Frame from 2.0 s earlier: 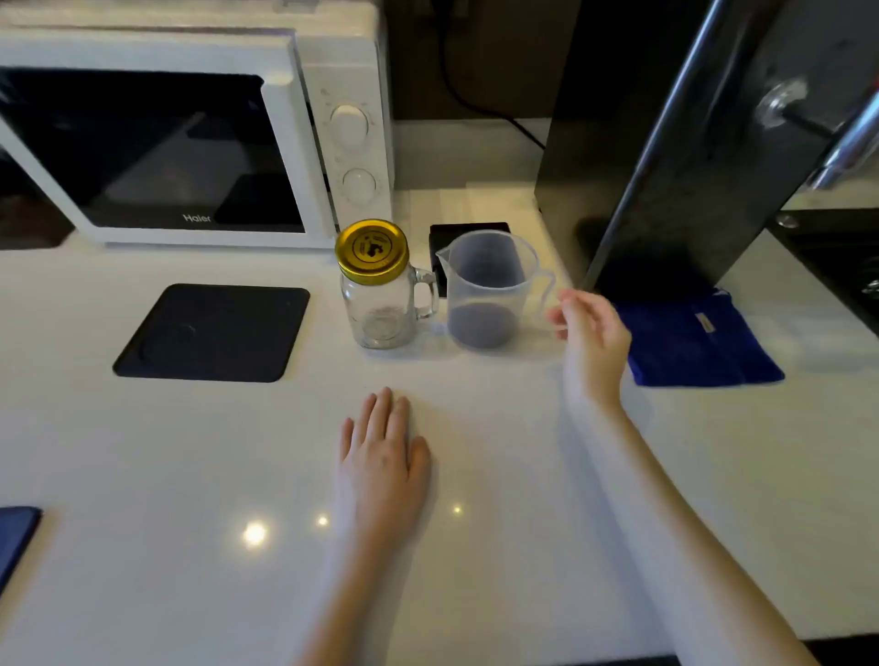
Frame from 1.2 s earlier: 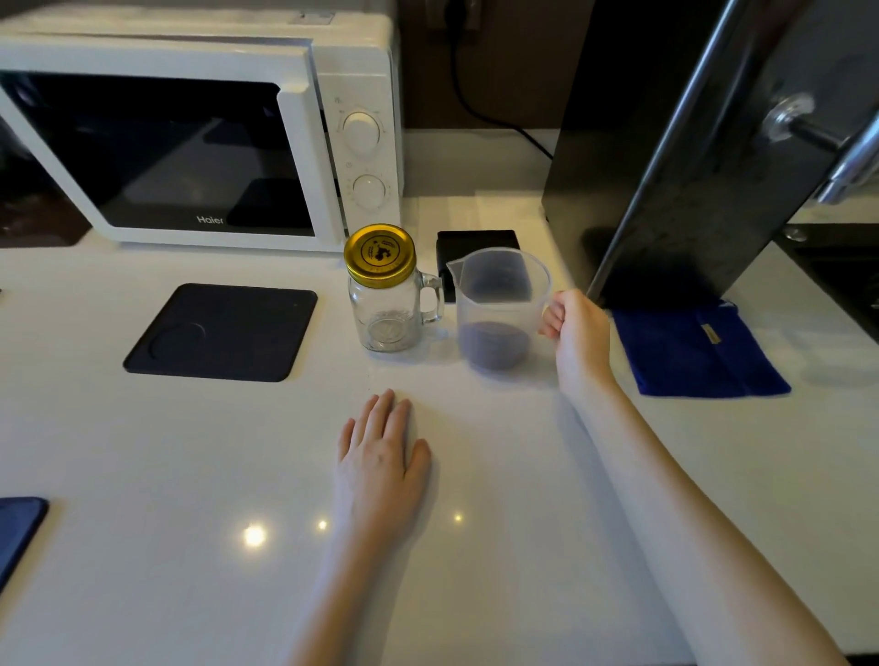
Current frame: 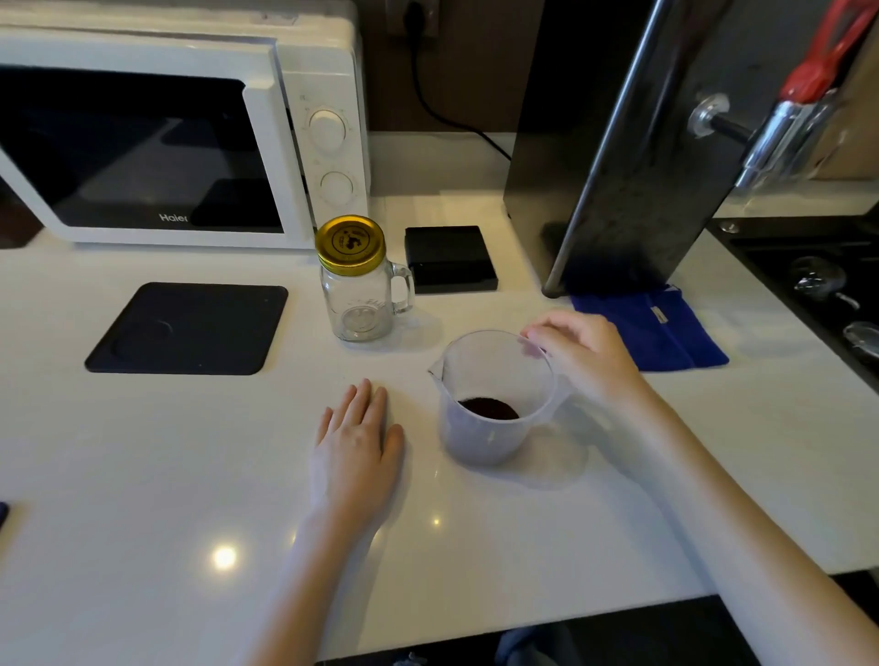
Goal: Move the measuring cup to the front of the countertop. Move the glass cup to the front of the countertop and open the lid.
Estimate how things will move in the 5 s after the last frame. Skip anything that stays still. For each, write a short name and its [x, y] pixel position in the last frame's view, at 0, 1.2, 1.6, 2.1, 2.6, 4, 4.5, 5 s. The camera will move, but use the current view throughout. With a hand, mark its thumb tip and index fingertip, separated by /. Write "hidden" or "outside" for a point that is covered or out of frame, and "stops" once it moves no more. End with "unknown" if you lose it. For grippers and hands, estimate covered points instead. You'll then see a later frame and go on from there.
glass mason jar mug with handle: [358, 294] [360, 294] [355, 312] [346, 382] [351, 410] [359, 405] stops
gold metal jar lid: [350, 243] [352, 244] [347, 256] [333, 330] [341, 363] [423, 318] [427, 337] [428, 341]
left hand: [392, 414]/[379, 376] [371, 323]/[325, 270] [373, 332]/[338, 284] [367, 425]/[334, 343] [386, 456]/[342, 368] [371, 462]/[352, 407] [376, 464]/[353, 403] [393, 449]/[321, 379]
right hand: [528, 330]/[517, 346] [403, 277]/[395, 273] [395, 294]/[390, 282] [386, 371]/[390, 358] [392, 402]/[397, 387] [418, 344]/[399, 298] [434, 371]/[411, 313] [321, 309]/[314, 337]

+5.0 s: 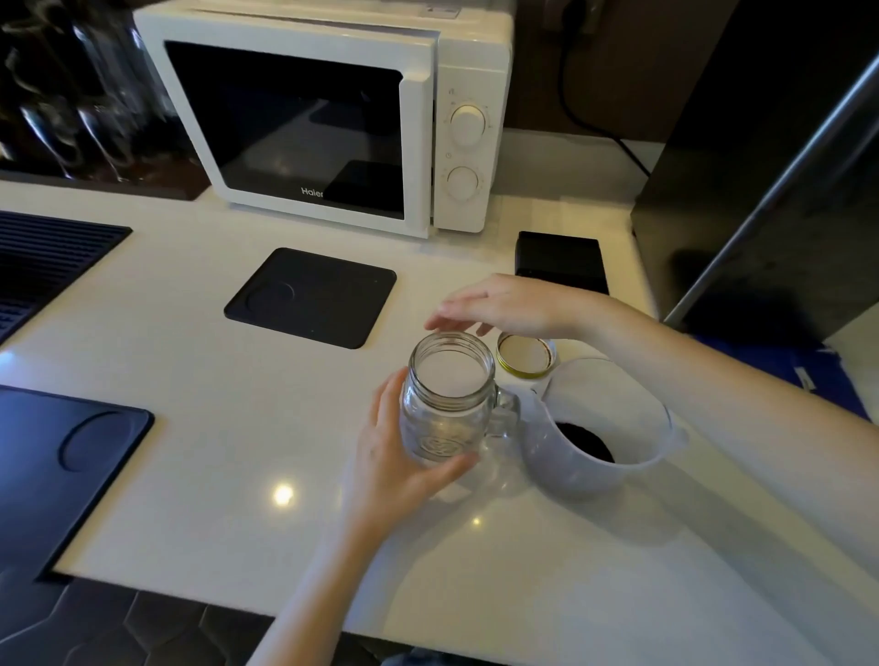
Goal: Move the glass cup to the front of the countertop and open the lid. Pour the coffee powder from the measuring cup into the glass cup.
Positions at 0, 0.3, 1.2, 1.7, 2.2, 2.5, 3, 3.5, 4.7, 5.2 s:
translucent plastic measuring cup: [595, 427] [595, 427] [595, 427] [595, 427] [595, 430] [590, 417] [598, 387] [610, 388] [595, 303] [591, 301]
glass mason jar mug with handle: [448, 401] [448, 401] [468, 398] [466, 392] [466, 392] [466, 392] [469, 395] [473, 392] [504, 381] [503, 380]
left hand: [479, 458]/[420, 370] [490, 450]/[420, 378] [411, 409]/[427, 406] [415, 423]/[403, 383] [416, 426]/[404, 383] [413, 426]/[408, 395] [415, 375]/[435, 410] [425, 382]/[427, 413] [497, 321]/[455, 384] [488, 315]/[471, 384]
right hand: [436, 305]/[422, 329] [407, 310]/[414, 361] [464, 317]/[469, 342] [669, 389]/[657, 383] [661, 420]/[662, 434] [656, 404]/[684, 439] [653, 347]/[654, 386] [637, 338]/[664, 374] [603, 226]/[635, 265] [577, 229]/[609, 260]

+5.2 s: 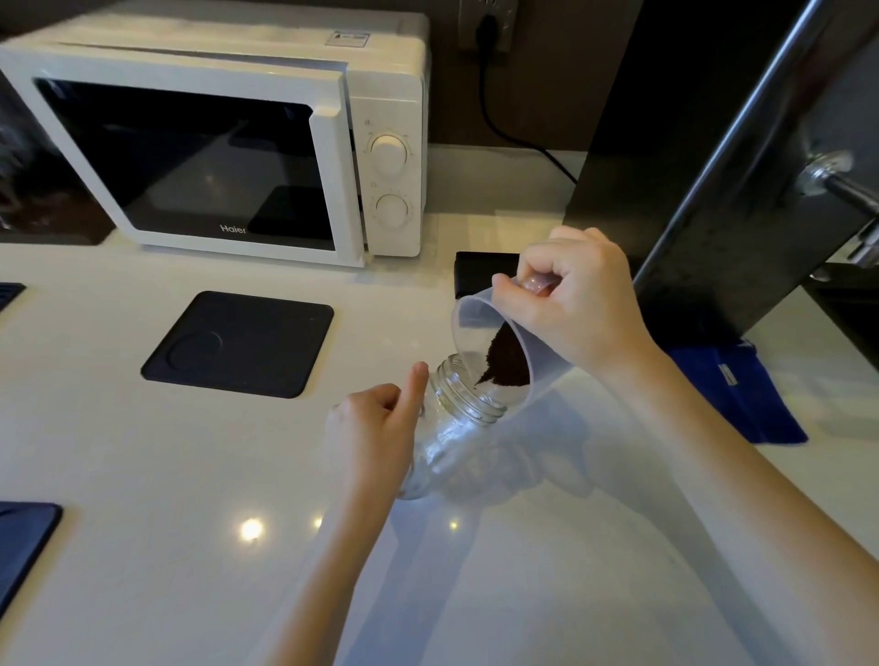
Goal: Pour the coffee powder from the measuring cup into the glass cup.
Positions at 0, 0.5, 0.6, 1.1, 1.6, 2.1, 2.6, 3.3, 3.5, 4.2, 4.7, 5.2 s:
translucent plastic measuring cup: [519, 343] [521, 338] [518, 337] [517, 336] [513, 337] [519, 332] [514, 325] [514, 325] [513, 326] [518, 319] stops
left hand: [421, 362]/[409, 438] [420, 357]/[390, 436] [418, 356]/[383, 428] [414, 360]/[388, 433] [413, 362]/[411, 436] [413, 364]/[387, 436] [409, 366]/[396, 441] [413, 364]/[383, 428] [414, 365]/[385, 432] [415, 364]/[400, 442] stops
right hand: [498, 272]/[533, 300] [487, 269]/[521, 299] [483, 263]/[520, 297] [473, 266]/[507, 294] [473, 263]/[506, 292] [470, 266]/[505, 295] [462, 261]/[498, 288] [466, 261]/[499, 292] [462, 264]/[499, 294] [458, 263]/[490, 295] stops

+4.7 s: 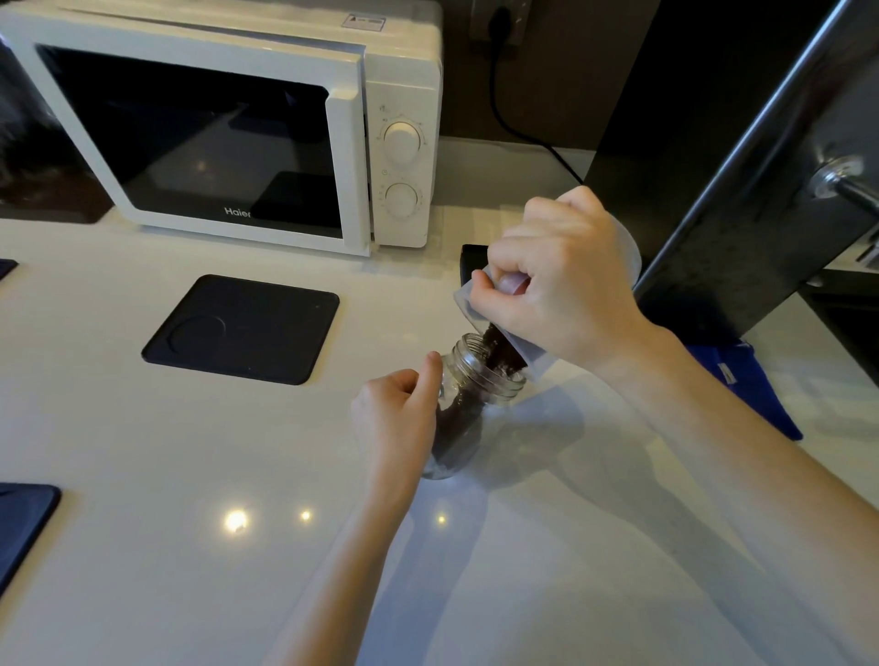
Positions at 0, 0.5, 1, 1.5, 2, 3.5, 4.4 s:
translucent plastic measuring cup: [543, 305] [540, 304] [544, 296] [552, 286] [545, 277] [564, 402] [550, 401]
glass mason jar mug with handle: [463, 406] [462, 407] [464, 406] [465, 406] [465, 406] [440, 407] [452, 418]
left hand: [431, 352]/[412, 423] [431, 352]/[415, 423] [433, 352]/[406, 415] [431, 348]/[419, 411] [433, 348]/[411, 410] [386, 375]/[378, 398] [390, 426]/[407, 414]
right hand: [481, 252]/[512, 285] [477, 253]/[509, 284] [479, 255]/[513, 292] [482, 257]/[518, 293] [480, 260]/[523, 300] [605, 362]/[608, 371] [615, 351]/[594, 371]

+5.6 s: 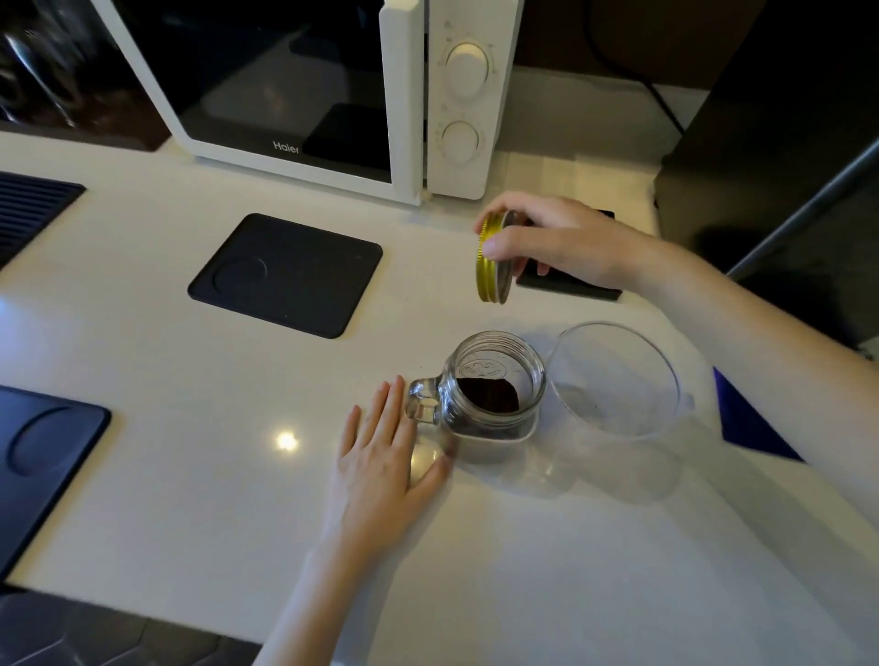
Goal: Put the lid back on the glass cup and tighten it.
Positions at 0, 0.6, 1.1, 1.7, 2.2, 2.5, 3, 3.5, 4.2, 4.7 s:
glass mason jar mug with handle: [489, 395] [489, 395] [489, 408] [486, 407] [486, 406] [486, 407] [489, 408] [478, 412] [456, 418] [425, 416]
gold metal jar lid: [494, 257] [496, 376] [500, 377] [496, 377] [497, 378] [495, 383] [501, 381] [488, 381] [464, 382] [430, 379]
left hand: [448, 444]/[420, 379] [447, 448]/[417, 377] [515, 451]/[482, 333] [518, 439]/[480, 349] [515, 437]/[478, 349] [518, 436]/[479, 346] [521, 443]/[483, 350] [506, 439]/[480, 353] [399, 400]/[412, 354] [414, 469]/[415, 440]
right hand: [468, 248]/[467, 238] [491, 433]/[502, 354] [489, 431]/[491, 322] [463, 432]/[480, 311] [467, 417]/[459, 319] [492, 362]/[529, 355] [474, 431]/[464, 315] [445, 428]/[478, 337] [495, 484]/[496, 420] [473, 384]/[441, 366]

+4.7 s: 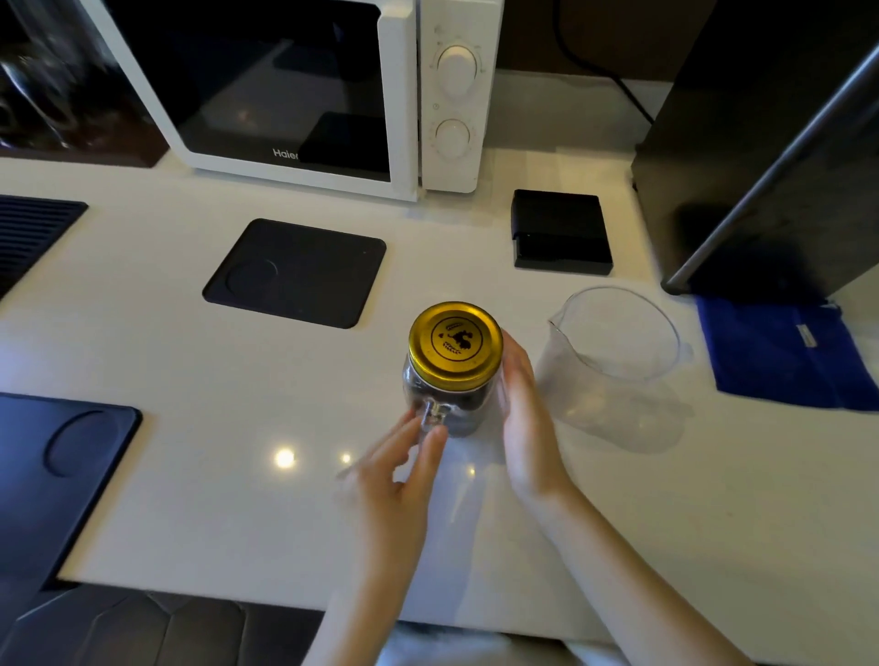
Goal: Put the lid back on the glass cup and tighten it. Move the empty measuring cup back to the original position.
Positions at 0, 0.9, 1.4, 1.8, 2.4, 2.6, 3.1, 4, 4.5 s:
glass mason jar mug with handle: [450, 382] [448, 387] [447, 385] [449, 382] [479, 313] [482, 287] [488, 254] stops
gold metal jar lid: [455, 345] [449, 350] [448, 350] [452, 346] [483, 274] [485, 247] [492, 210] stops
left hand: [449, 424]/[445, 401] [385, 364]/[409, 333] [426, 417]/[412, 375] [480, 428]/[421, 326] [481, 343]/[453, 270] [484, 310]/[453, 243] [490, 270]/[465, 210] [507, 398]/[483, 337] [500, 392]/[479, 339]
right hand: [493, 348]/[461, 334] [510, 439]/[486, 399] [496, 358]/[468, 357] [494, 442]/[508, 385] [502, 450]/[498, 423] [500, 445]/[498, 421] [501, 444]/[501, 424] [584, 438]/[586, 425] [689, 333]/[664, 337]

